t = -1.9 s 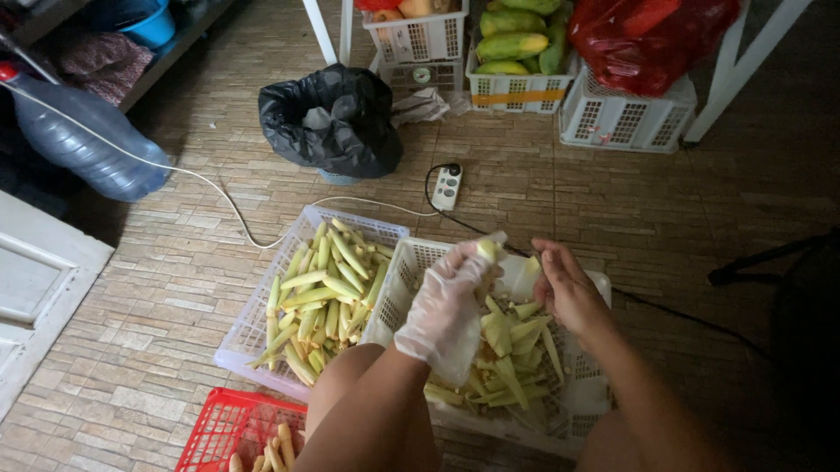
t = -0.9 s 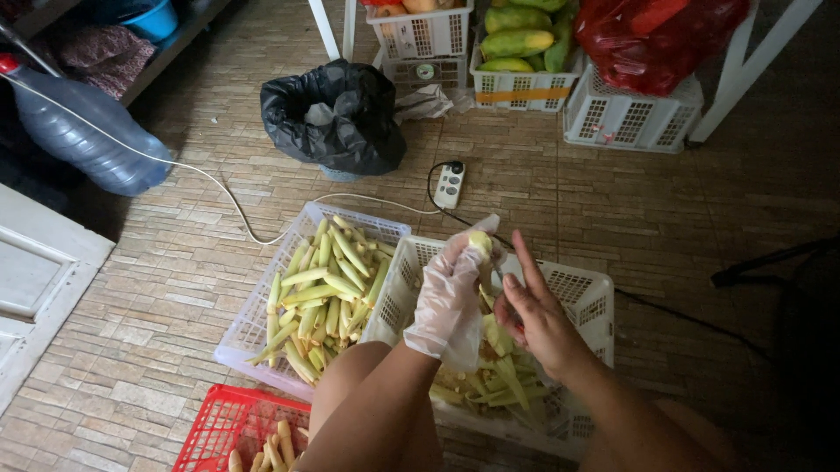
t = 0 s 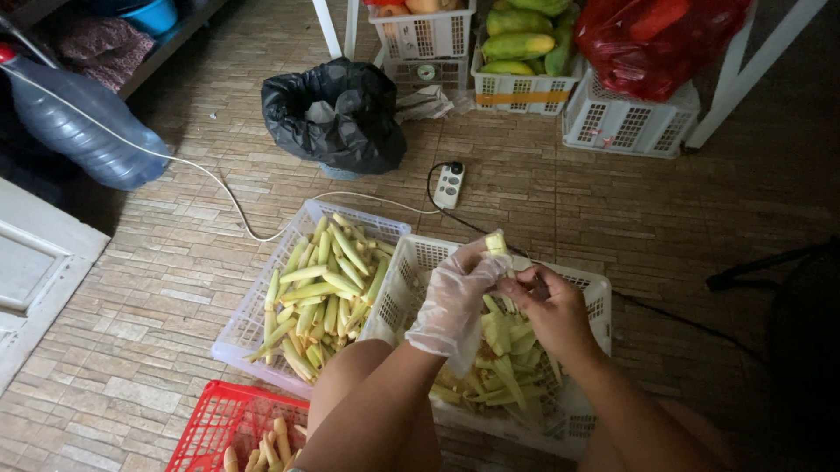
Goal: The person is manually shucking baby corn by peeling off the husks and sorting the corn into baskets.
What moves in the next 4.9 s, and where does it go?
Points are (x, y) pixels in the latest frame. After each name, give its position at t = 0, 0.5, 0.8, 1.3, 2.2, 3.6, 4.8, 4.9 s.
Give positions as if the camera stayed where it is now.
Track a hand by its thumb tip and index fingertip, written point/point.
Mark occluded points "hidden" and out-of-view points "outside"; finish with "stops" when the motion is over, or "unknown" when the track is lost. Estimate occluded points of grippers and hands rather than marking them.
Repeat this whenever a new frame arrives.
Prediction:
small baby corn ear: (496, 252) (504, 267) (500, 261) (502, 270) (509, 273) (518, 284) (532, 293) (541, 285)
small knife: (522, 278) (537, 273) (530, 273) (532, 278) (572, 245) (582, 250) (568, 271) (567, 273)
left hand: (510, 261)/(501, 240) (494, 258)/(498, 251) (498, 244)/(500, 241) (487, 242)/(495, 249) (542, 279)/(520, 284) (526, 285)/(530, 285) (545, 317)/(525, 239) (551, 305)/(548, 258)
right hand: (504, 285)/(517, 287) (517, 274)/(517, 296) (513, 274)/(513, 290) (515, 279)/(513, 271) (537, 266)/(542, 256) (547, 267)/(543, 265) (536, 294)/(540, 278) (534, 292)/(537, 278)

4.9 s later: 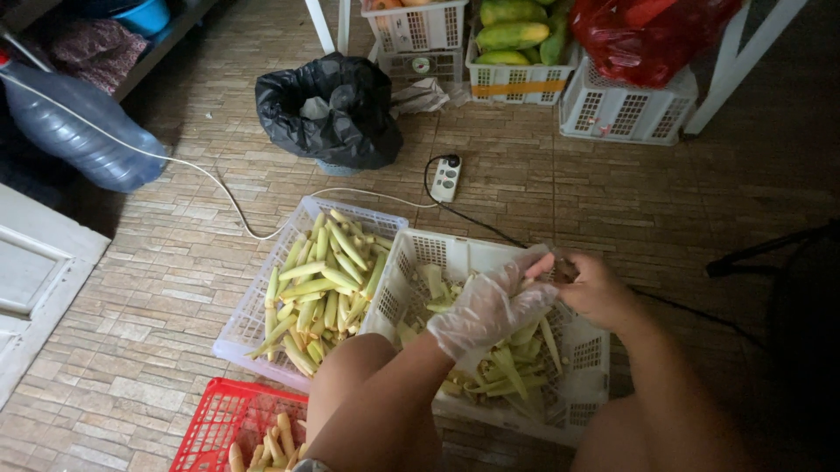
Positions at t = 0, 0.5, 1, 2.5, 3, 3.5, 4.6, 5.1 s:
small baby corn ear: (535, 278) (514, 265) (546, 234) (434, 217) hidden hidden hidden hidden
small knife: (562, 266) (557, 260) (602, 238) (577, 256) hidden hidden (517, 262) (507, 265)
left hand: (545, 297)/(542, 251) (484, 247)/(499, 256) (514, 331)/(484, 262) (447, 230)/(452, 235) outside (300, 335)/(299, 342) (492, 280)/(492, 243) (496, 275)/(488, 244)
right hand: (529, 285)/(532, 272) (517, 281)/(527, 269) (551, 254)/(563, 244) (549, 271)/(544, 259) (590, 270)/(583, 264) (589, 276)/(592, 273) (529, 276)/(513, 239) (514, 281)/(505, 245)

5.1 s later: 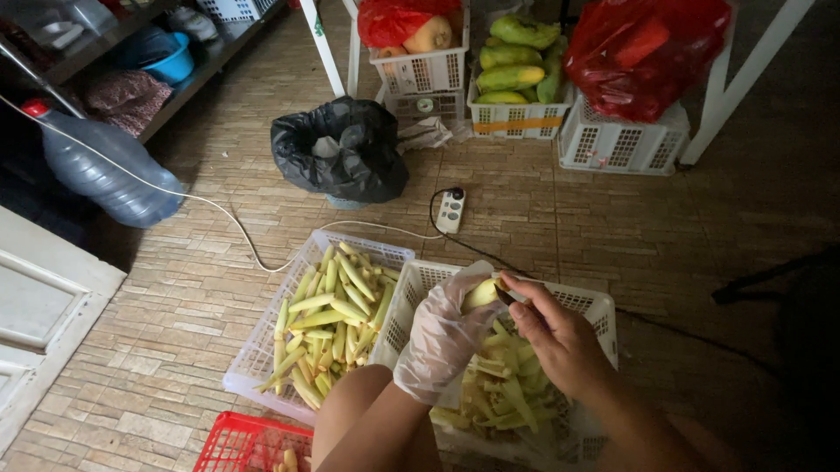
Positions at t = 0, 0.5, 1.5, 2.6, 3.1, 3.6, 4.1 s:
large baby corn ear: (482, 294) (487, 295) (500, 289) (514, 296) (507, 305) (496, 301) (465, 282)
small knife: (508, 299) (508, 294) (565, 293) (566, 285) (566, 278) (580, 270) hidden
pale green corn husk leaf: hidden hidden hidden hidden (523, 305) (524, 308) (548, 326)
left hand: (498, 309)/(488, 279) (517, 306)/(498, 277) (499, 319)/(509, 281) (516, 317)/(522, 290) (510, 304)/(506, 280) (503, 291)/(502, 280) (474, 279)/(469, 271)
right hand: (516, 314)/(506, 279) (514, 302)/(503, 290) (540, 306)/(540, 295) (520, 300)/(529, 285) (533, 297)/(536, 291) (547, 287)/(551, 285) (562, 303)/(565, 295)

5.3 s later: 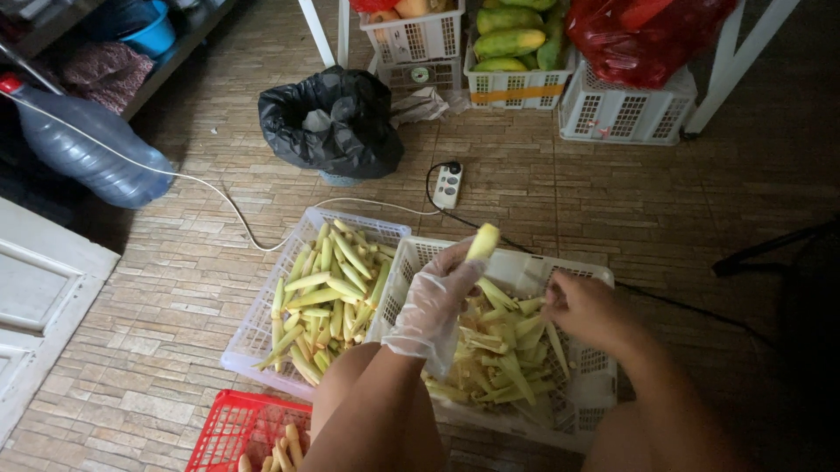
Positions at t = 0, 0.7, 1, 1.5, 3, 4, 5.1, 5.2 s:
large baby corn ear: (479, 250) (488, 255) (489, 254) (490, 255) (497, 258) (496, 259) (505, 271) (504, 277)
left hand: (485, 268)/(479, 246) (496, 279)/(484, 257) (498, 277)/(486, 257) (497, 279)/(489, 258) (501, 284)/(492, 260) (495, 283)/(487, 256) (496, 282)/(501, 273) (495, 282)/(502, 279)
right hand: (548, 308)/(556, 308) (526, 279)/(522, 232) (526, 278)/(521, 232) (526, 278)/(521, 233) (526, 276)/(524, 237) (530, 277)/(522, 235) (528, 281)/(521, 238) (525, 283)/(516, 239)

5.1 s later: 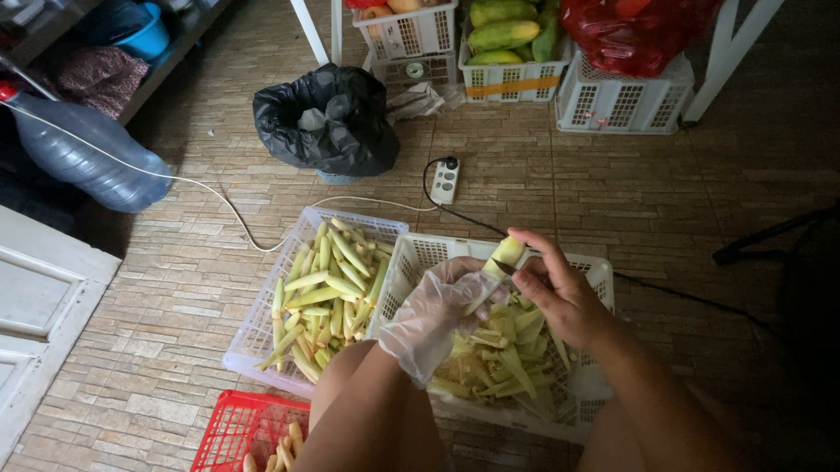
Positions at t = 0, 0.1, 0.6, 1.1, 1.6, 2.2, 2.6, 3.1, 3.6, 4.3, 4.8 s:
large baby corn ear: (497, 266) (497, 273) (482, 267) (476, 255) (464, 250) (474, 255) (484, 273) (489, 270) (495, 271) (506, 312) (497, 302)
small knife: (508, 269) (508, 270) (528, 259) (497, 267) (487, 274) (506, 276) (519, 278) (539, 268) (549, 255) (540, 260) (541, 261)
left hand: (488, 277)/(494, 268) (487, 277)/(495, 274) (475, 267)/(487, 265) (479, 266)/(481, 239) (471, 257)/(470, 226) (473, 249)/(482, 234) (463, 247)/(460, 245) (462, 260)/(470, 237) (475, 274)/(476, 231) (492, 282)/(477, 239) (494, 257)/(500, 257)
right hand: (521, 276)/(513, 233) (518, 278)/(508, 234) (534, 261)/(516, 229) (509, 266)/(492, 247) (498, 276)/(501, 235) (490, 282)/(490, 271) (502, 278)/(507, 296) (520, 267)/(527, 272) (535, 252)/(532, 273) (510, 273)/(504, 248) (510, 296)/(505, 261)

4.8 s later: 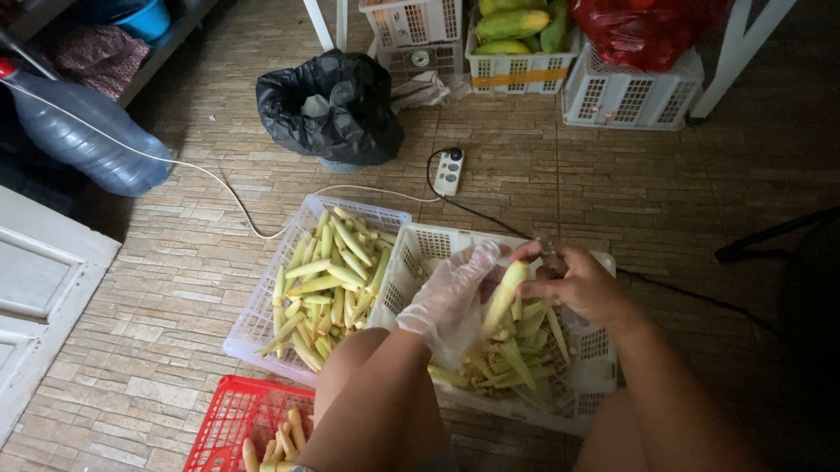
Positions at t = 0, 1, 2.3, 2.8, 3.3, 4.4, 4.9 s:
large baby corn ear: (504, 296) (517, 275) (540, 237) (484, 265) (527, 217) (537, 259) (504, 247)
small knife: (550, 257) (564, 246) (612, 232) (522, 267) (560, 246) (599, 245) (560, 247)
left hand: (503, 251)/(508, 251) (504, 261)/(509, 278) (479, 243)/(494, 249) (459, 227)/(458, 239) (493, 281)/(492, 268) (507, 277)/(506, 266) (472, 258)/(487, 267)
right hand: (517, 290)/(513, 256) (532, 278)/(530, 247) (571, 252)/(578, 224) (488, 293)/(499, 278) (520, 260)/(534, 264) (580, 248)/(568, 241) (550, 250)/(528, 249)

